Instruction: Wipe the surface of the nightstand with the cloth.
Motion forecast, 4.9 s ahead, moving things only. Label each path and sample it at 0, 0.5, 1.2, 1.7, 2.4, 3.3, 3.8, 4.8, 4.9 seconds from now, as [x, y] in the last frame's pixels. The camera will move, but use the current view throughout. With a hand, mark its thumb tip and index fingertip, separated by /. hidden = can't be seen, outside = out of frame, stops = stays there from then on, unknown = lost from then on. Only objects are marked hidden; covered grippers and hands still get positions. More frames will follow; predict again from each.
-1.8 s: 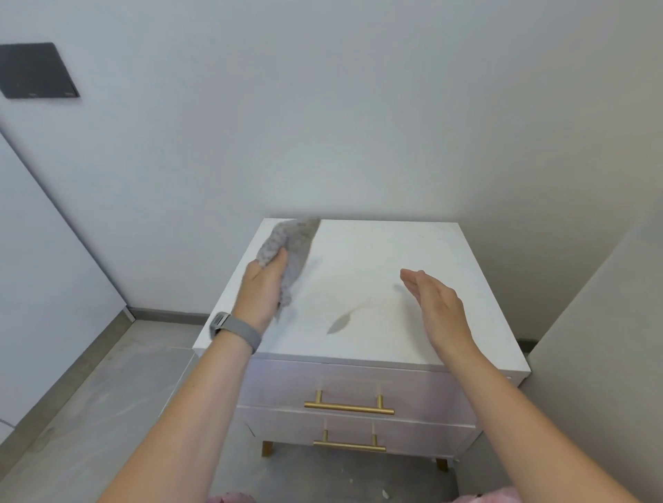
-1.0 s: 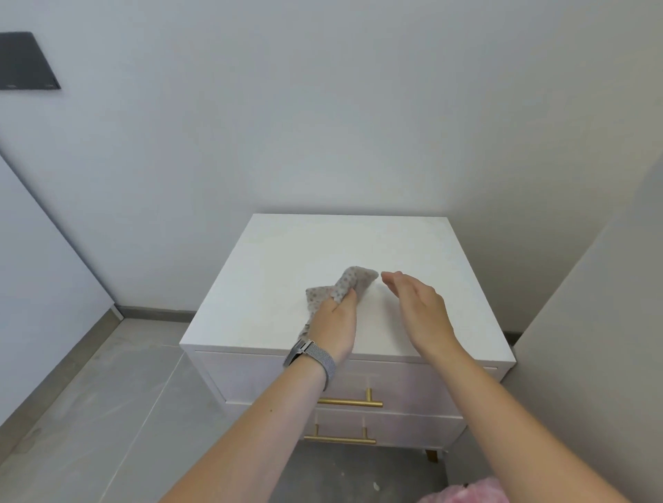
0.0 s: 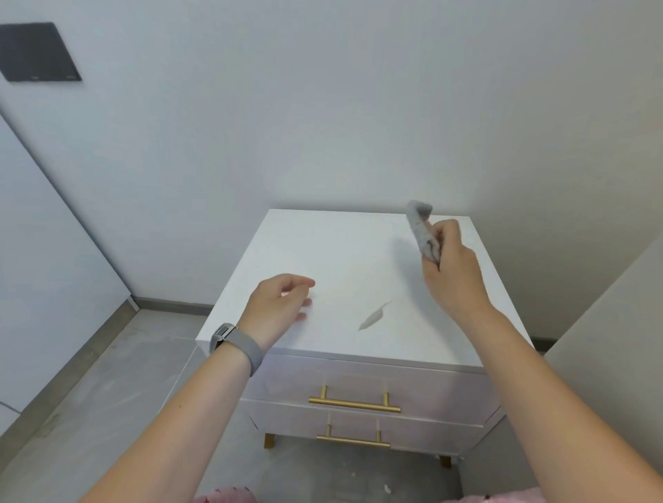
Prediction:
grey dotted cloth: [423, 229] [386, 277] [377, 273] [365, 288] [406, 263] [362, 300] [344, 317] [366, 309] [348, 330]
small pale grey scrap: [372, 318] [372, 318] [372, 318] [372, 318] [372, 318] [372, 318] [364, 343] [348, 395] [350, 393]
left hand: [305, 284]/[319, 286] [286, 319]/[302, 325] [343, 364]/[386, 385] [349, 366]/[389, 387] [348, 364]/[389, 385] [337, 372]/[385, 394] [337, 363]/[387, 387] [336, 368]/[388, 391] [335, 364]/[383, 382]
right hand: [432, 252]/[430, 237] [377, 282]/[378, 290] [391, 253]/[379, 284] [366, 286]/[392, 314] [430, 247]/[411, 279] [363, 305]/[390, 331] [351, 315]/[384, 346] [360, 313]/[379, 345] [347, 337]/[375, 368]

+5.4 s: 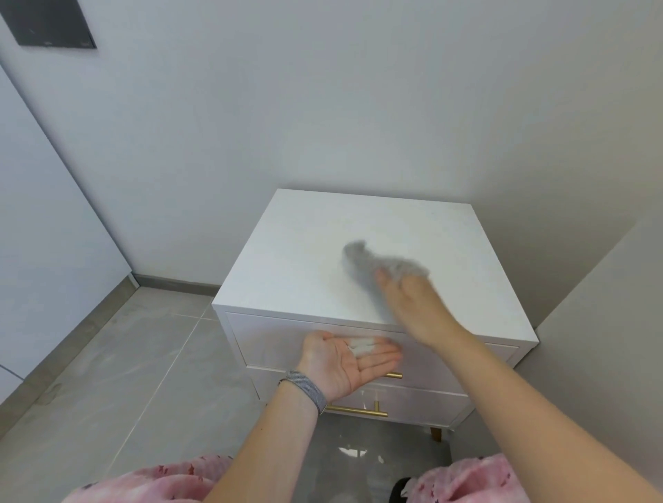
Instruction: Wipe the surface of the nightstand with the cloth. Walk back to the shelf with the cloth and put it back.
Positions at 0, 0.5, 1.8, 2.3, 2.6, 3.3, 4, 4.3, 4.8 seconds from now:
grey dotted cloth: [381, 269] [395, 281] [329, 341] [281, 189] outside hidden hidden hidden hidden
left hand: [344, 334]/[391, 355] [345, 334]/[390, 354] [266, 284]/[326, 302] [243, 177]/[262, 166] outside unknown
right hand: [370, 270]/[358, 262] [421, 260]/[397, 261] [342, 315]/[322, 308] [315, 174]/[293, 176] outside unknown

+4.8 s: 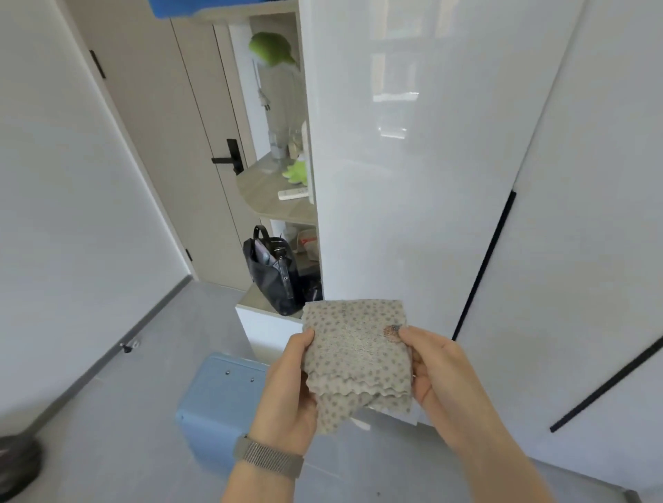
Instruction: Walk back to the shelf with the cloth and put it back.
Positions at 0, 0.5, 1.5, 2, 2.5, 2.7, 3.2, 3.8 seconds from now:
grey dotted cloth: [356, 358] [228, 287] outside [62, 206] [141, 173] [156, 168] [204, 164] [233, 159]
left hand: [315, 330]/[336, 330] [192, 278]/[211, 280] outside [47, 196]/[64, 201] [141, 160]/[151, 168] [160, 154]/[162, 160] [211, 150]/[217, 158] [242, 148]/[246, 158]
right hand: [394, 331]/[373, 338] [251, 261]/[237, 269] [12, 257]/outside [82, 201]/[68, 201] [151, 171]/[144, 169] [164, 167]/[161, 169] [208, 163]/[205, 164] [232, 158]/[232, 156]

